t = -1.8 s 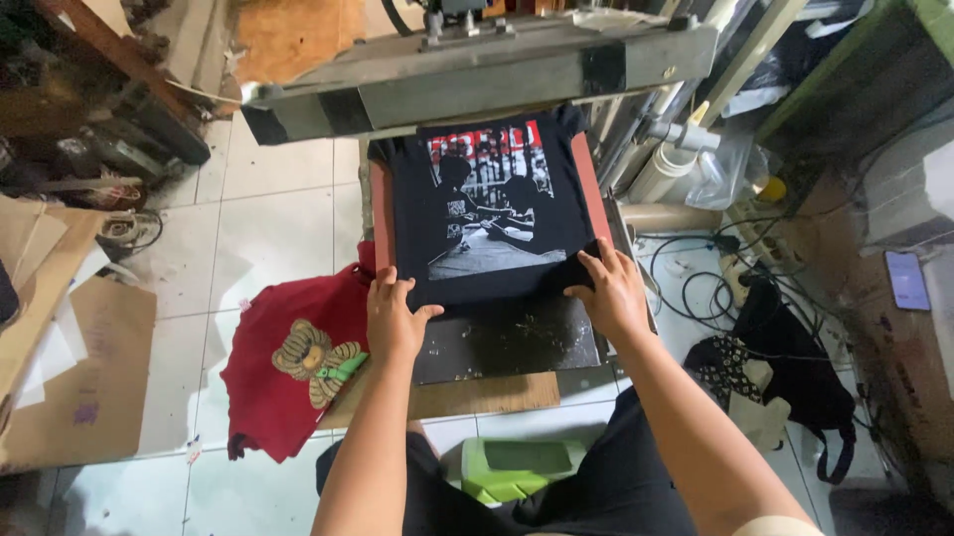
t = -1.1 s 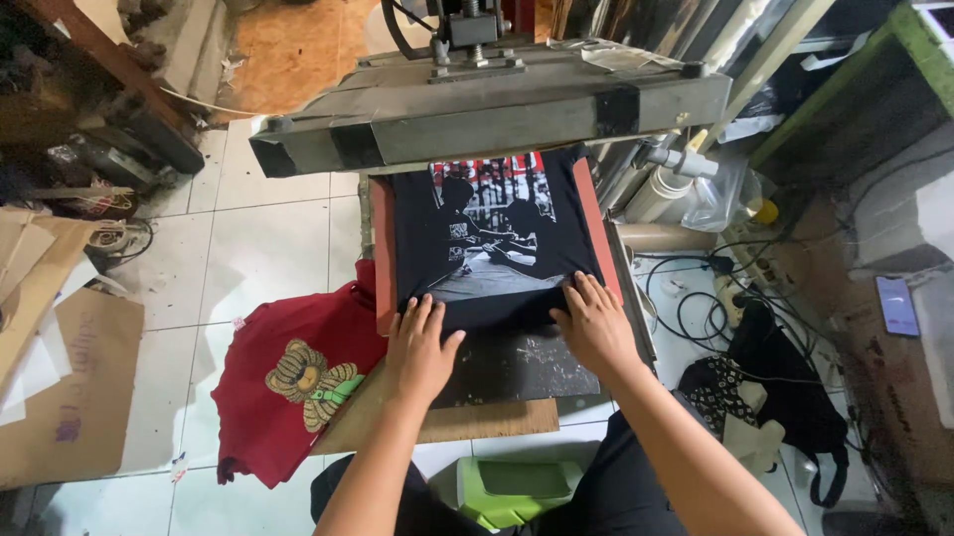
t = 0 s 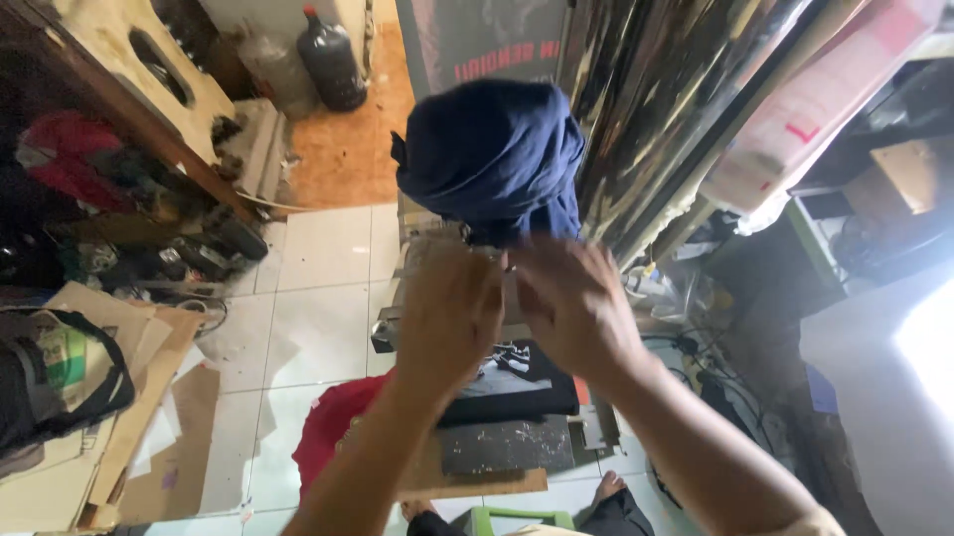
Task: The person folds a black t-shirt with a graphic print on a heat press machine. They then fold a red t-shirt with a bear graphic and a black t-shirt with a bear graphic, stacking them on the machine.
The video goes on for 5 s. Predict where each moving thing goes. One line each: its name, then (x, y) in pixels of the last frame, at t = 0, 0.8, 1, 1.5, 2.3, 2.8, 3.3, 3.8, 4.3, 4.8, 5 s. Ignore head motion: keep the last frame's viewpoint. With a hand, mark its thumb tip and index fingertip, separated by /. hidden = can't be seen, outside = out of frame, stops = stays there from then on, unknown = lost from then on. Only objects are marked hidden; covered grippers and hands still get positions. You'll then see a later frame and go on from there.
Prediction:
heat press top with blue cloth-wrapped handle: (492, 161) (504, 212) (496, 230) (490, 303) (500, 321) (503, 317) (504, 320) stops
left hand: (509, 281)/(504, 267) (503, 197)/(485, 158) (485, 220)/(474, 174) (483, 373)/(475, 348) (491, 376)/(490, 360) (491, 370)/(491, 357) (493, 366)/(492, 359) (493, 368)/(492, 362) (492, 369)/(491, 359) (494, 377)/(488, 362) (498, 380)/(492, 358)
right hand: (517, 273)/(503, 250) (501, 201)/(508, 159) (492, 236)/(502, 171) (509, 362)/(506, 345) (514, 368)/(516, 363) (511, 373)/(515, 360) (507, 366)/(517, 363) (510, 371)/(515, 363) stops

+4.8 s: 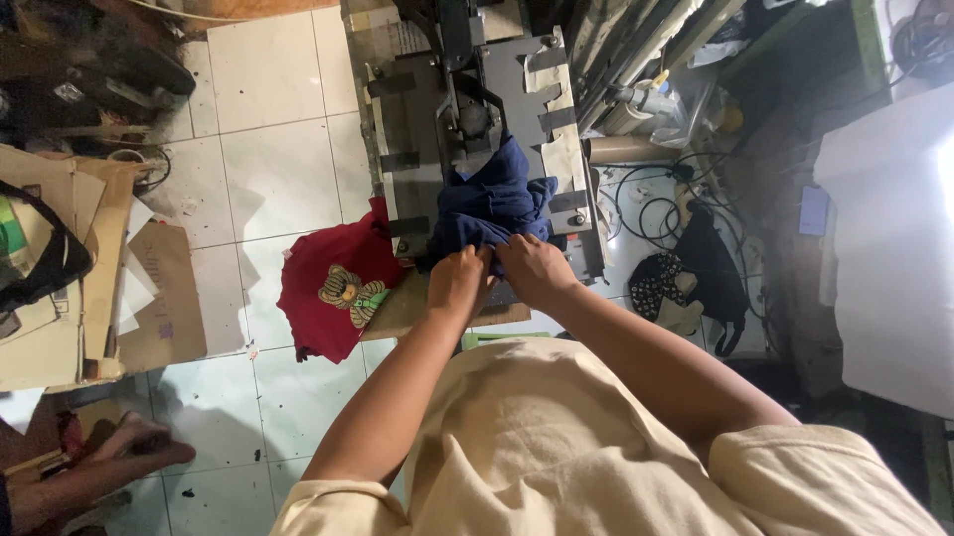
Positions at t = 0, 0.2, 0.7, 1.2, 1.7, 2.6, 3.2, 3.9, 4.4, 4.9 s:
black t-shirt with graphic print: (506, 351) (506, 351) (506, 351) (506, 351) (506, 351) (506, 351) (503, 190) (500, 181) (502, 200) (508, 215)
heat press top with blue cloth-wrapped handle: (492, 205) (496, 209) (503, 161) (498, 133) (495, 93) (479, 173) stops
salmon-red press pad on sliding tray: (621, 375) (621, 375) (621, 375) (621, 375) (621, 375) (540, 261) (511, 220) (508, 204) (516, 246) (523, 274)
left hand: (490, 277)/(482, 261) (495, 283)/(486, 259) (510, 246)/(488, 207) (491, 131)/(448, 55) (479, 57)/outside (446, 293)/(443, 272) (451, 275)/(438, 244) (427, 258)/(383, 246) (432, 289)/(406, 289) (436, 317)/(405, 314)
right hand: (506, 271)/(511, 263) (513, 280)/(512, 262) (514, 254)/(519, 186) (486, 149)/(502, 35) (469, 74)/outside (573, 251)/(569, 240) (584, 248)/(590, 216) (595, 221)/(615, 218) (599, 254)/(619, 257) (606, 279)/(625, 283)

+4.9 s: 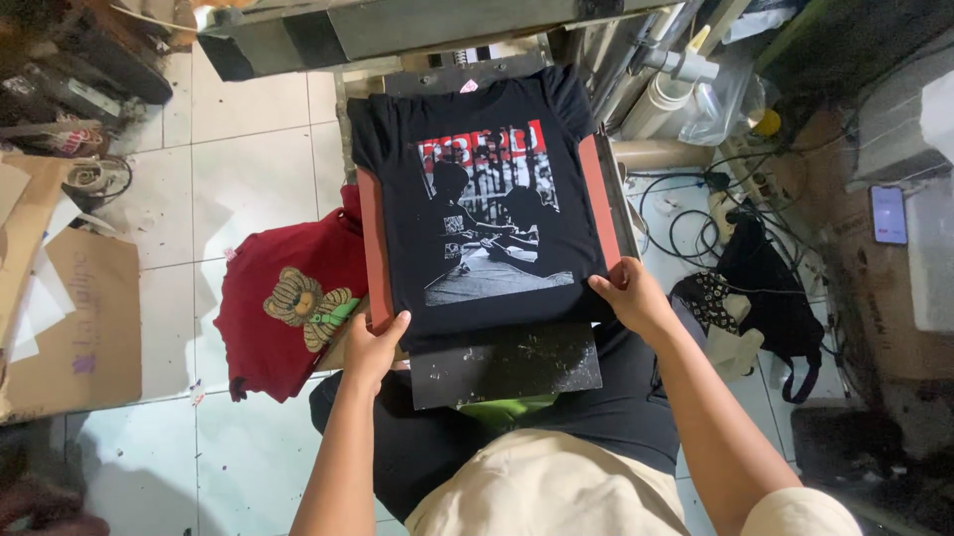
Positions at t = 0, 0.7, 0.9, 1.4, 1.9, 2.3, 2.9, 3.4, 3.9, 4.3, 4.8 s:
black t-shirt with graphic print: (486, 211) (491, 214) (488, 212) (486, 218) (482, 226) (477, 241) (484, 222) (480, 197) (474, 209) (314, 285) (39, 314)
salmon-red press pad on sliding tray: (489, 226) (479, 198) stops
left hand: (408, 314)/(376, 317) (406, 250)/(395, 252) (398, 237)/(388, 238) (394, 263)/(395, 265) (382, 269)/(383, 268) (373, 292)/(372, 279) (330, 213)/(281, 181) (406, 287)/(400, 262) (404, 290)/(407, 268) (205, 303)/(190, 291) (42, 416)/(11, 415)
right hand: (592, 279)/(612, 285) (593, 233)/(603, 235) (591, 212)/(601, 210) (598, 224)/(601, 226) (595, 233)/(597, 230) (554, 242)/(558, 244) (654, 155)/(659, 137) (605, 244)/(622, 212) (591, 259)/(584, 245) (503, 167)/(491, 154) (241, 200)/(228, 195)

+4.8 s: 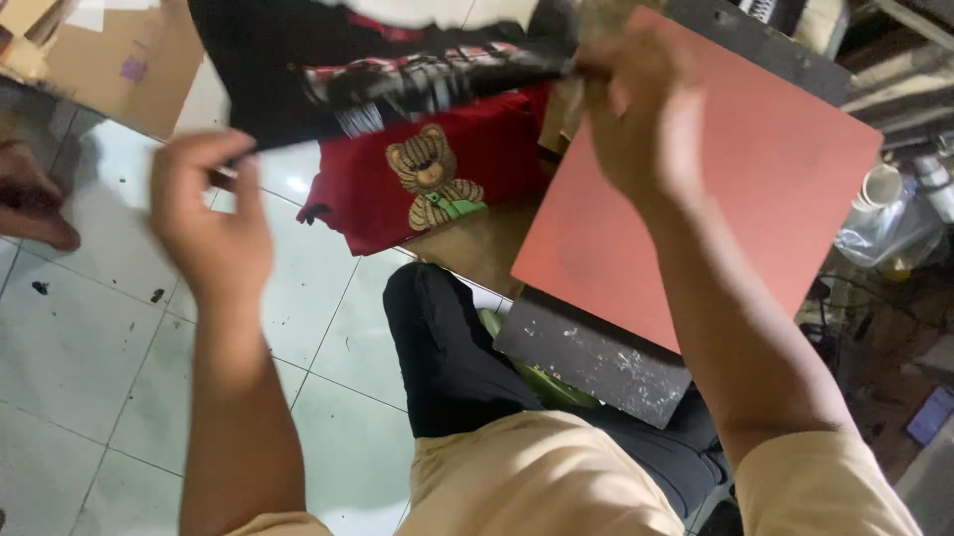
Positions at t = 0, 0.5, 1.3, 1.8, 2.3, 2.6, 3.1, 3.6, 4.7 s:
black t-shirt with graphic print: (388, 71) (408, 139) (428, 134) (420, 102) (546, 196) (781, 202) (736, 204) (709, 222) (753, 230)
red t-shirts with bear graphic: (422, 176) (422, 176) (327, 176) (407, 111) (614, 308) (796, 338) (645, 161) (757, 112) (785, 120)
left hand: (253, 158)/(240, 141) (406, 246)/(397, 218) (426, 257)/(412, 199) (328, 147)/(328, 113) (346, 156)/(353, 107) (587, 159)/(615, 116) (578, 207)/(599, 207) (536, 238)/(567, 231) (636, 250)/(654, 206)
right hand: (583, 71)/(582, 58) (485, 186)/(482, 185) (481, 165)/(481, 165) (479, 118)/(480, 105) (586, 269)/(602, 192) (805, 257)/(824, 200) (730, 314)/(750, 281) (718, 331)/(740, 310) (680, 265)/(720, 229)

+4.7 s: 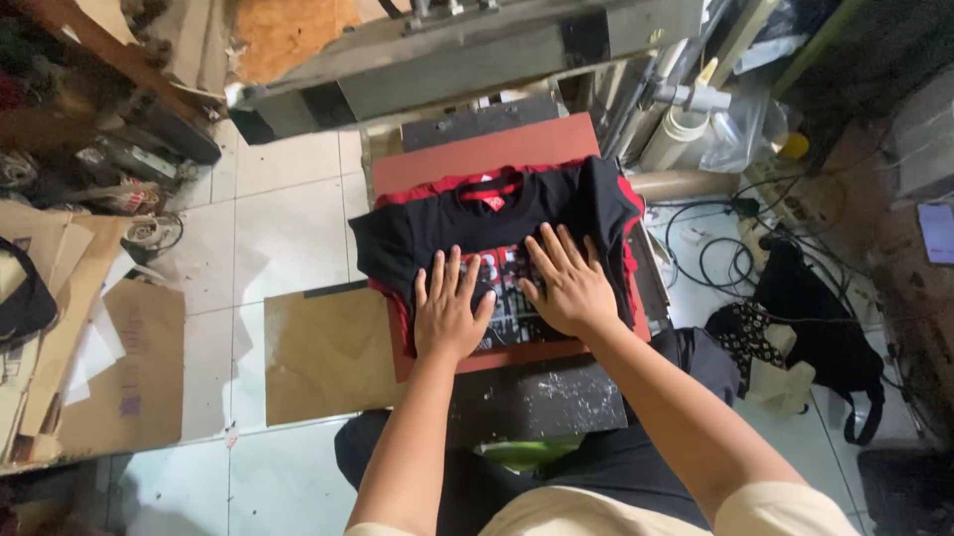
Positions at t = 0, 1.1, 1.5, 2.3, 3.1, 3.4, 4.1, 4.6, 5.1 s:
black t-shirt with graphic print: (496, 256) (496, 256) (496, 256) (496, 256) (496, 256) (496, 256) (496, 256) (496, 256) (508, 239)
left hand: (490, 294)/(476, 256) (491, 290)/(479, 252) (491, 289)/(479, 251) (491, 284)/(479, 245) (493, 280)/(480, 242) (492, 280)/(479, 243) (498, 303)/(489, 275) (480, 312)/(479, 305) (412, 326)/(428, 306)
right hand: (525, 284)/(531, 239) (526, 279)/(533, 236) (525, 280)/(533, 235) (524, 274)/(531, 229) (527, 269)/(535, 225) (526, 268)/(536, 231) (542, 339)/(546, 289) (537, 322)/(549, 288) (600, 304)/(599, 280)

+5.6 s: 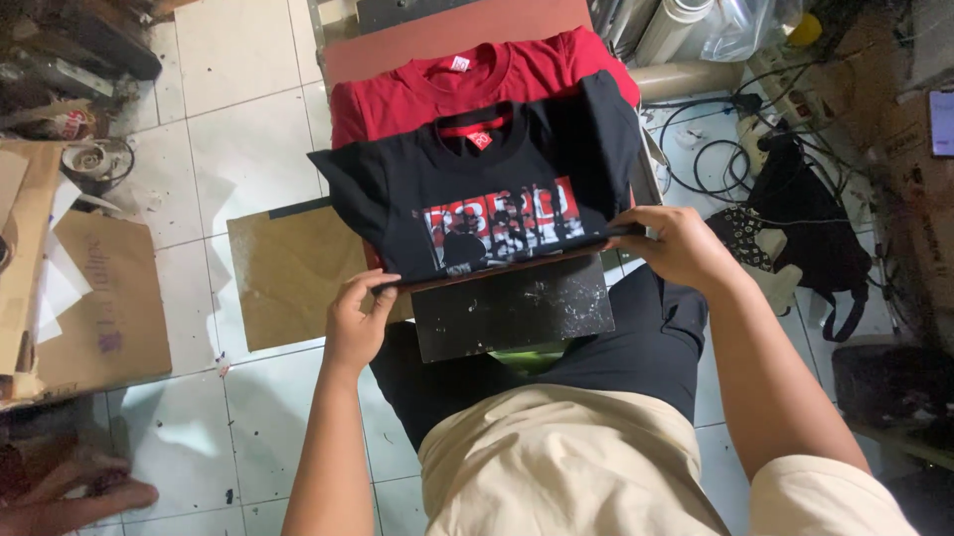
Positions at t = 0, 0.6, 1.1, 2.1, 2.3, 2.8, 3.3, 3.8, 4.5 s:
black t-shirt with graphic print: (484, 197) (482, 179) (483, 172) (494, 229) (486, 215) (486, 214) (487, 228) (500, 291) (501, 298)
left hand: (394, 288)/(399, 283) (384, 225)/(372, 232) (442, 259)/(428, 233) (388, 242)/(374, 240) (378, 211)/(364, 211) (416, 227)/(394, 192) (393, 256)/(380, 238) (396, 289)/(385, 283) (406, 299)/(390, 296)
right hand: (618, 243)/(609, 221) (610, 192)/(630, 192) (599, 233)/(588, 194) (614, 202)/(622, 187) (591, 164)/(611, 153) (570, 190)/(564, 146) (583, 204)/(592, 180) (594, 255)/(600, 239) (596, 265)/(610, 257)

